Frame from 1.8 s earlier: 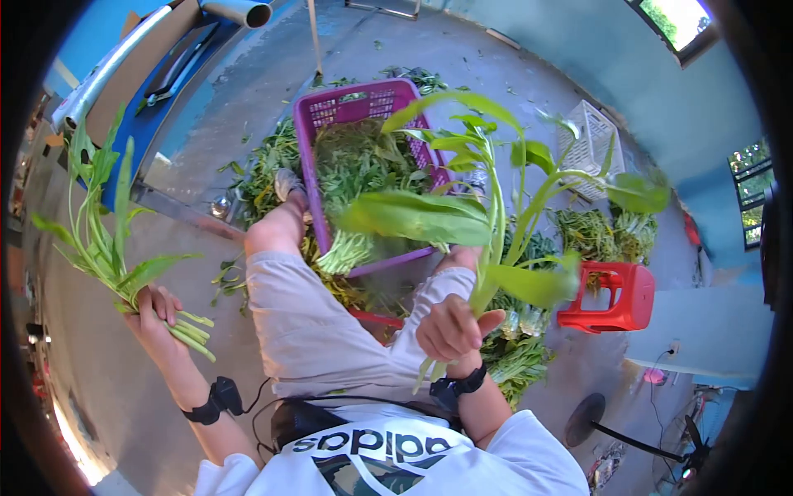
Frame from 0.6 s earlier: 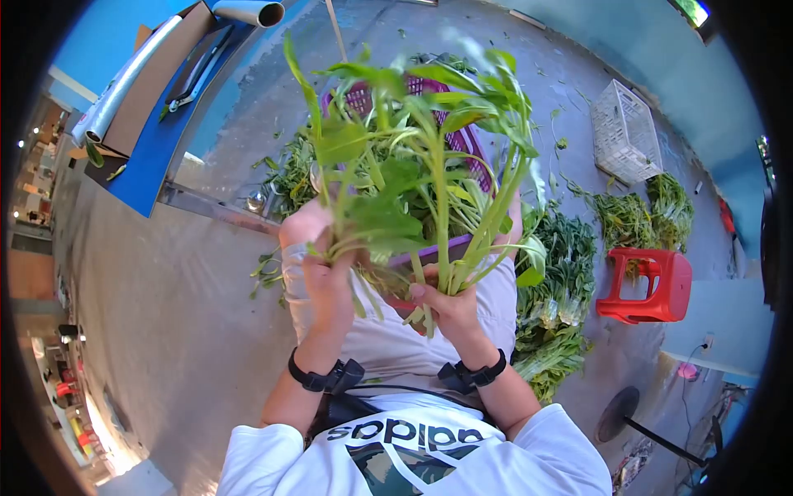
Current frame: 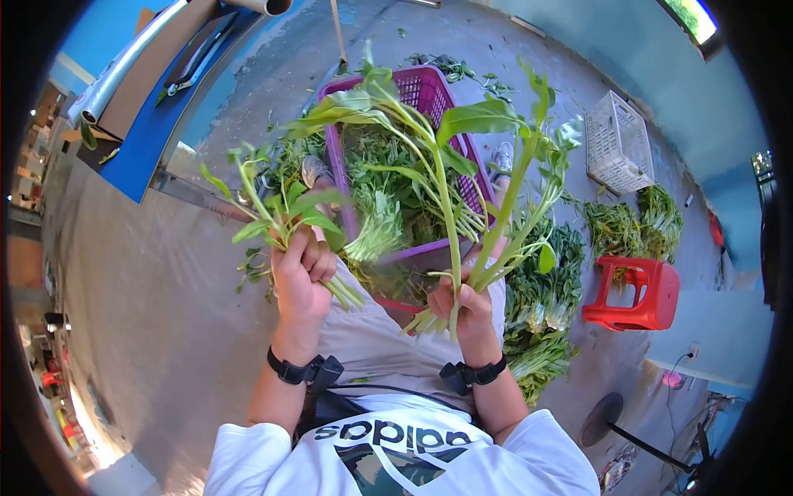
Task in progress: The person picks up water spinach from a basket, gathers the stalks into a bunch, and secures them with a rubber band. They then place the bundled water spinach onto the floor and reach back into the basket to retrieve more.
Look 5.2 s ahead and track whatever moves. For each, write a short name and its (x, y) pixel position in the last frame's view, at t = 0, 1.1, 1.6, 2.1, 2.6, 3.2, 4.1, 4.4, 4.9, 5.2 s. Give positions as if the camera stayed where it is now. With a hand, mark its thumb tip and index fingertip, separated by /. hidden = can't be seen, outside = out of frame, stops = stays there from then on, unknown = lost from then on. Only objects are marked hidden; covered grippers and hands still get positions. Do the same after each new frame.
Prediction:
large water spinach bunch: (493, 223) (453, 232) (480, 234) (503, 235) (471, 230) (487, 240) (461, 225) (439, 218) (421, 216) (468, 226)
small water spinach bunch: (285, 223) (308, 190) (332, 221) (196, 254) (389, 230) (388, 227) (281, 241) (233, 253) (297, 198) (291, 203)
left hand: (303, 226)/(302, 234) (371, 223)/(362, 185) (375, 270)/(374, 264) (242, 266)/(230, 261) (427, 276)/(423, 266) (397, 278)/(398, 283) (282, 261)/(271, 258) (242, 279)/(237, 286) (327, 240)/(327, 240) (327, 237)/(332, 233)
right hand: (464, 290)/(446, 281) (457, 302)/(433, 316) (453, 278)/(437, 281) (477, 278)/(455, 277) (436, 308)/(402, 310) (426, 293)/(414, 286) (472, 310)/(453, 320) (410, 301)/(407, 300) (388, 317)/(385, 302) (438, 283)/(422, 286)

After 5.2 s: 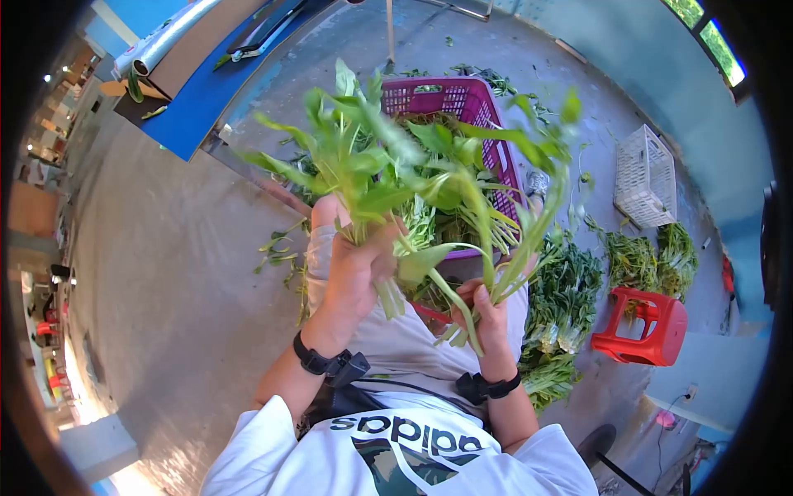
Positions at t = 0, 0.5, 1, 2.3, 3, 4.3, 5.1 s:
large water spinach bunch: (514, 236) (538, 255) (554, 248) (530, 230) (487, 227) (513, 238) (522, 242)
small water spinach bunch: (357, 186) (316, 198) (302, 196) (353, 195) (395, 214) (397, 198) (425, 218)
left hand: (390, 224)/(393, 222) (361, 220)/(369, 216) (338, 221)/(347, 211) (367, 240)/(387, 208) (437, 271)/(433, 247) (412, 242)/(414, 237) (436, 274)/(437, 275)
right hand: (479, 285)/(463, 287) (515, 272)/(504, 274) (521, 268)/(521, 253) (515, 274)/(495, 262) (426, 289)/(435, 277) (472, 288)/(466, 280) (474, 280)/(472, 269)

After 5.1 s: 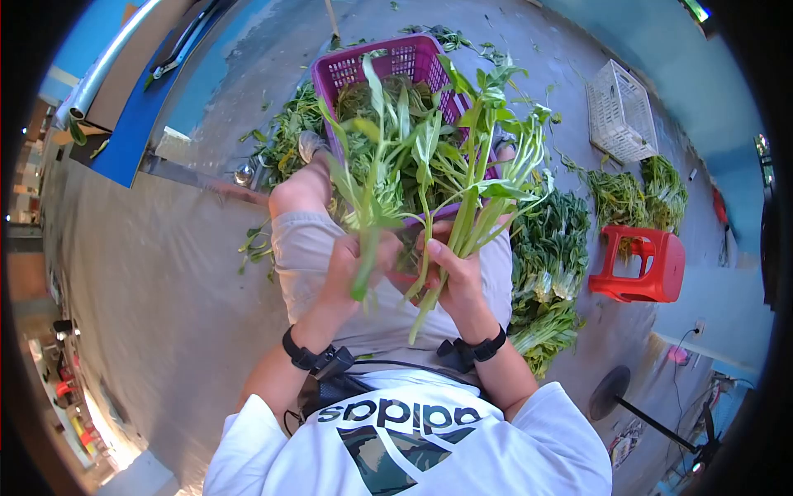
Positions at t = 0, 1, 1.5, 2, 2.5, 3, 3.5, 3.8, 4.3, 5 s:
large water spinach bunch: (481, 192) (477, 202) (526, 214) (530, 220) (528, 218) (520, 220) (515, 217) (513, 210) (504, 214) (479, 199)
small water spinach bunch: (369, 186) (429, 209) (422, 209) (335, 195) (363, 186) (372, 183) (390, 183) (362, 190) (423, 204) hidden
left hand: (390, 243)/(394, 244) (445, 268)/(434, 248) (418, 270)/(413, 259) (375, 230)/(394, 243) (389, 226)/(412, 243) (401, 228)/(414, 245) (421, 236)/(426, 240) (415, 223)/(405, 239) (439, 243)/(443, 244) (448, 281)/(445, 264)
right hand: (432, 243)/(431, 231) (447, 237)/(442, 228) (490, 214)/(487, 214) (482, 221)/(493, 210) (474, 228)/(497, 208) (440, 261)/(472, 227) (448, 252)/(469, 228) (443, 252)/(455, 231) (444, 245)/(448, 230) (452, 240)/(440, 217)

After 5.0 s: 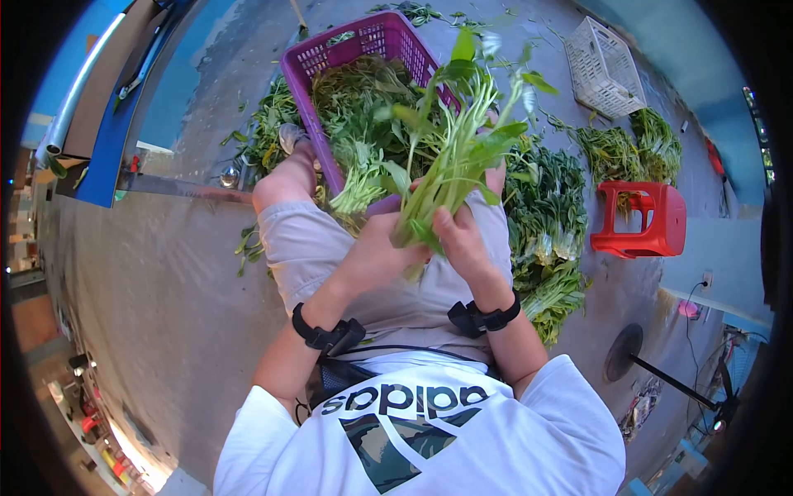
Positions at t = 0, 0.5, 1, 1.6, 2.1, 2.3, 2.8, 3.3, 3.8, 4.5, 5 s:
large water spinach bunch: (456, 161) (423, 155) (396, 148) (420, 154) (426, 161) (448, 162) (489, 178) (466, 159) (453, 153) (459, 157) (450, 154)
small water spinach bunch: hidden hidden hidden hidden hidden hidden (342, 141) (351, 151) (353, 166) (327, 165) (330, 161)
left hand: (435, 251)/(430, 234) (423, 229)/(418, 218) (407, 217)/(405, 215) (419, 230)/(414, 218) (428, 235)/(424, 220) (436, 256)/(435, 241) (363, 202)/(366, 196) (388, 205)/(394, 190) (366, 193)/(378, 190) (345, 190)/(357, 187) (360, 174)/(365, 170)
right hand: (433, 207)/(418, 186) (444, 201)/(422, 202) (449, 188)/(431, 194) (450, 185)/(433, 183) (440, 193)/(423, 187) (441, 200)/(424, 190) (467, 185)/(462, 181) (423, 209)/(427, 203) (411, 204)/(417, 199) (429, 205)/(427, 197) (422, 217)/(413, 212)

